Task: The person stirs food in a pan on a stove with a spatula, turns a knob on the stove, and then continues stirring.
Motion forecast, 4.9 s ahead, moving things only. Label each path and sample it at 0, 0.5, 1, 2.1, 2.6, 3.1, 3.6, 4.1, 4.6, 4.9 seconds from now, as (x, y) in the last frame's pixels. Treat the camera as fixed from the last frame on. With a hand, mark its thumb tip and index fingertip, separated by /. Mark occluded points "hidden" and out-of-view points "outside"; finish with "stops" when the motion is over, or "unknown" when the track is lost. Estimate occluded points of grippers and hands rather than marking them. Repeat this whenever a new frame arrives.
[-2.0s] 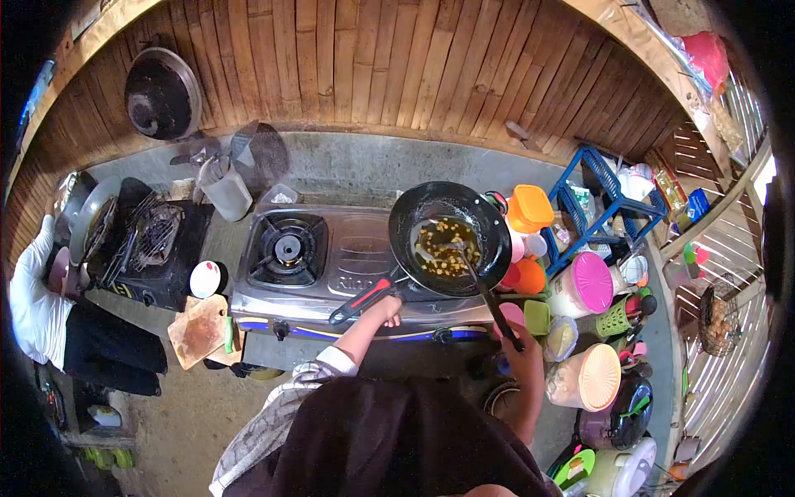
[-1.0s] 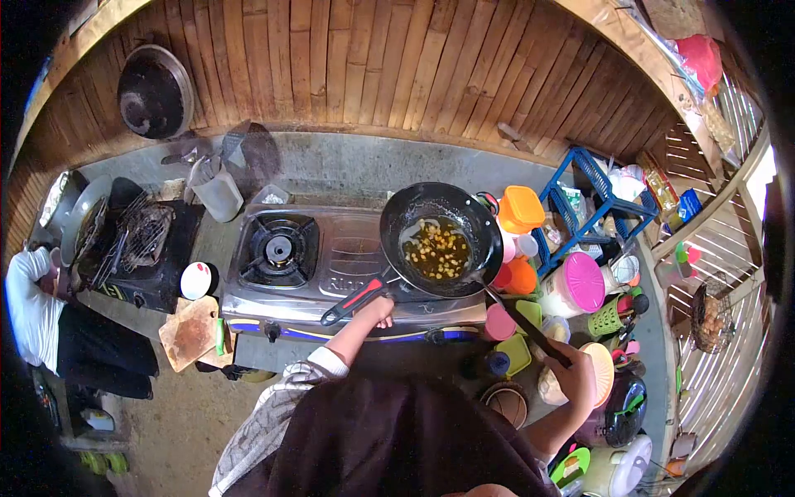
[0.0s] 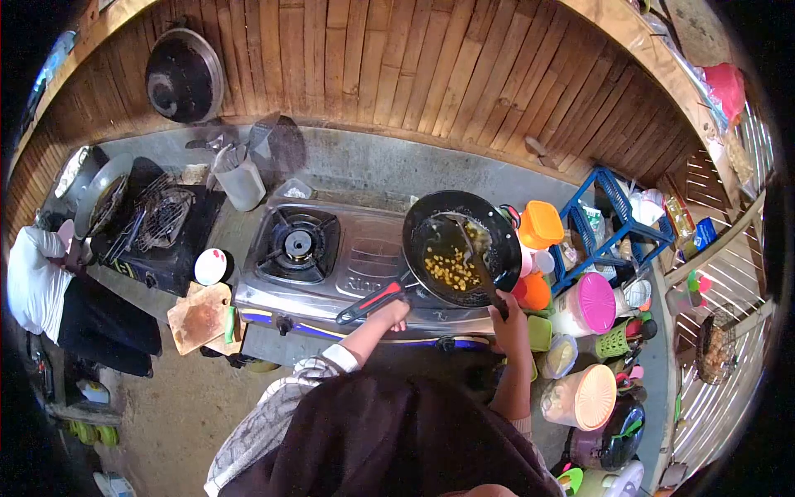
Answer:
metal spatula with long dark handle: (481, 267) (492, 299) (512, 338) (492, 299) (486, 278) (491, 283) (503, 303) (523, 342) (528, 336) (514, 318)
right hand: (493, 306)/(501, 291) (507, 339)/(515, 324) (535, 379)/(541, 363) (513, 342)/(518, 327) (501, 319)/(506, 306) (503, 321)/(509, 308) (520, 344)/(525, 332) (545, 381)/(551, 367) (551, 376)/(557, 362) (540, 358)/(544, 344)

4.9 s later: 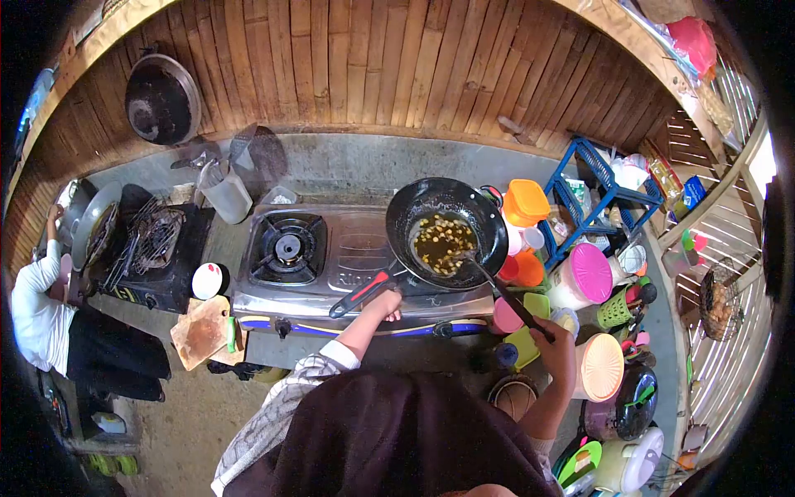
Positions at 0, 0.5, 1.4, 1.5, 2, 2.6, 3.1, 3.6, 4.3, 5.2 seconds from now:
metal spatula with long dark handle: (504, 293) (479, 254) (489, 271) (494, 280) (516, 313) (513, 311) (484, 280) (463, 255) (476, 258) (495, 319)
right hand: (536, 330)/(538, 316) (502, 289)/(507, 276) (514, 309)/(517, 297) (519, 316)/(521, 303) (548, 352)/(550, 338) (545, 351)/(548, 337) (509, 320)/(513, 306) (479, 299)/(484, 282) (492, 294)/(498, 280) (524, 360)/(527, 348)

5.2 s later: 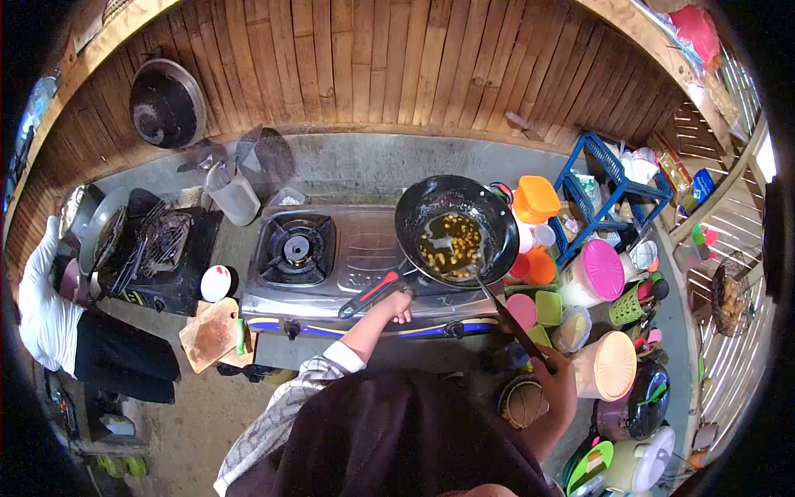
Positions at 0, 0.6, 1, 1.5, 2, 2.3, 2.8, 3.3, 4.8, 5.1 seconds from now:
metal spatula with long dark handle: (507, 318) (526, 320) (499, 298) (475, 256) (477, 250) (487, 264) (506, 300) (520, 314) (472, 261) (469, 251)
right hand: (536, 360)/(539, 347) (550, 363)/(554, 347) (522, 341)/(526, 326) (491, 290)/(495, 277) (489, 285)/(495, 274) (500, 301)/(506, 290) (528, 340)/(534, 326) (546, 356)/(551, 342) (489, 304)/(494, 294) (487, 290)/(491, 279)

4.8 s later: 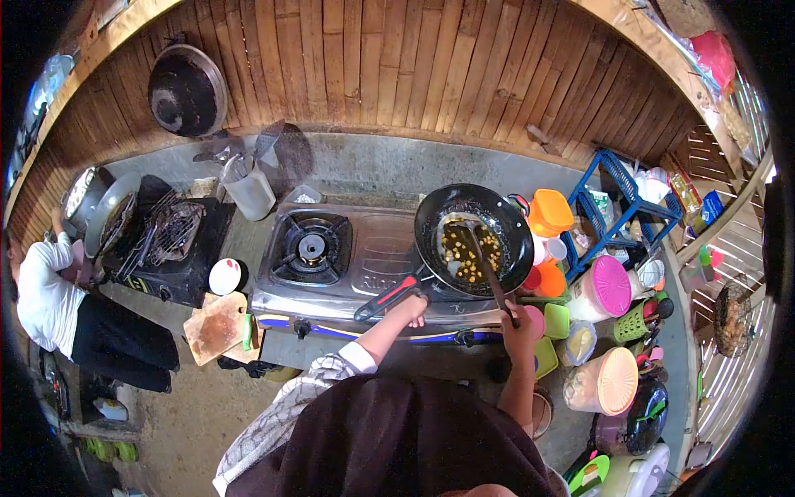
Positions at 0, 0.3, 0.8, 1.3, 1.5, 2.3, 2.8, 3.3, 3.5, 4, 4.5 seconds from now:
metal spatula with long dark handle: (488, 271) (486, 260) (501, 280) (521, 318) (528, 329) (508, 280) (496, 276) (525, 302) (533, 315) (537, 318) (513, 283)
right hand: (502, 313)/(507, 304) (502, 300)/(506, 289) (514, 320)/(519, 303) (544, 351)/(548, 342) (550, 360)/(555, 352) (512, 313)/(522, 297) (502, 318)/(510, 300) (550, 336)/(550, 329) (563, 345)/(560, 338) (567, 348)/(563, 342) (525, 323)/(530, 312)

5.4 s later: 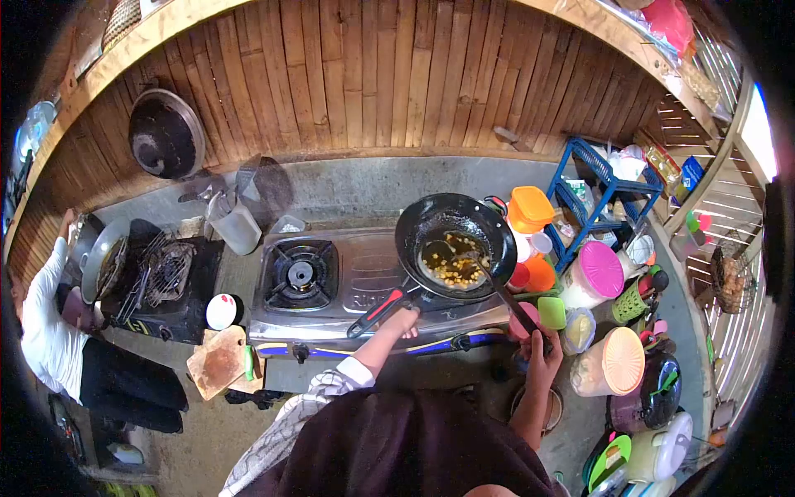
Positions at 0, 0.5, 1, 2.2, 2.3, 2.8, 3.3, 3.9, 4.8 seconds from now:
metal spatula with long dark handle: (511, 303) (533, 318) (493, 308) (493, 306) (497, 312) (527, 322) (511, 306) (476, 269) (534, 308)
right hand: (536, 330)/(536, 322) (570, 349)/(569, 342) (533, 341)/(530, 334) (524, 342)/(523, 333) (532, 347)/(529, 340) (574, 353)/(569, 349) (550, 335)/(545, 329) (496, 307)/(498, 294) (579, 331)/(575, 329)

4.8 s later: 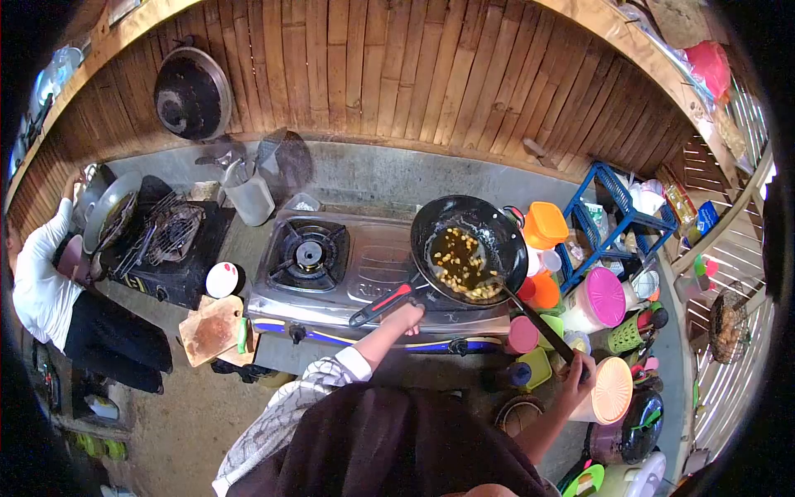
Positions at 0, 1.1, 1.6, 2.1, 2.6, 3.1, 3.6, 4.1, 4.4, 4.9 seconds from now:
metal spatula with long dark handle: (539, 324) (487, 278) (496, 288) (522, 323) (542, 331) (519, 305) (497, 274) (520, 292) (536, 310) (550, 328)
right hand: (579, 354)/(575, 350) (515, 316)/(517, 307) (518, 324)/(522, 315) (561, 346)/(556, 341) (587, 360)/(581, 354) (559, 336)/(553, 329) (515, 314)/(522, 303) (536, 325)/(542, 314) (557, 341)/(559, 332) (582, 354)/(582, 346)

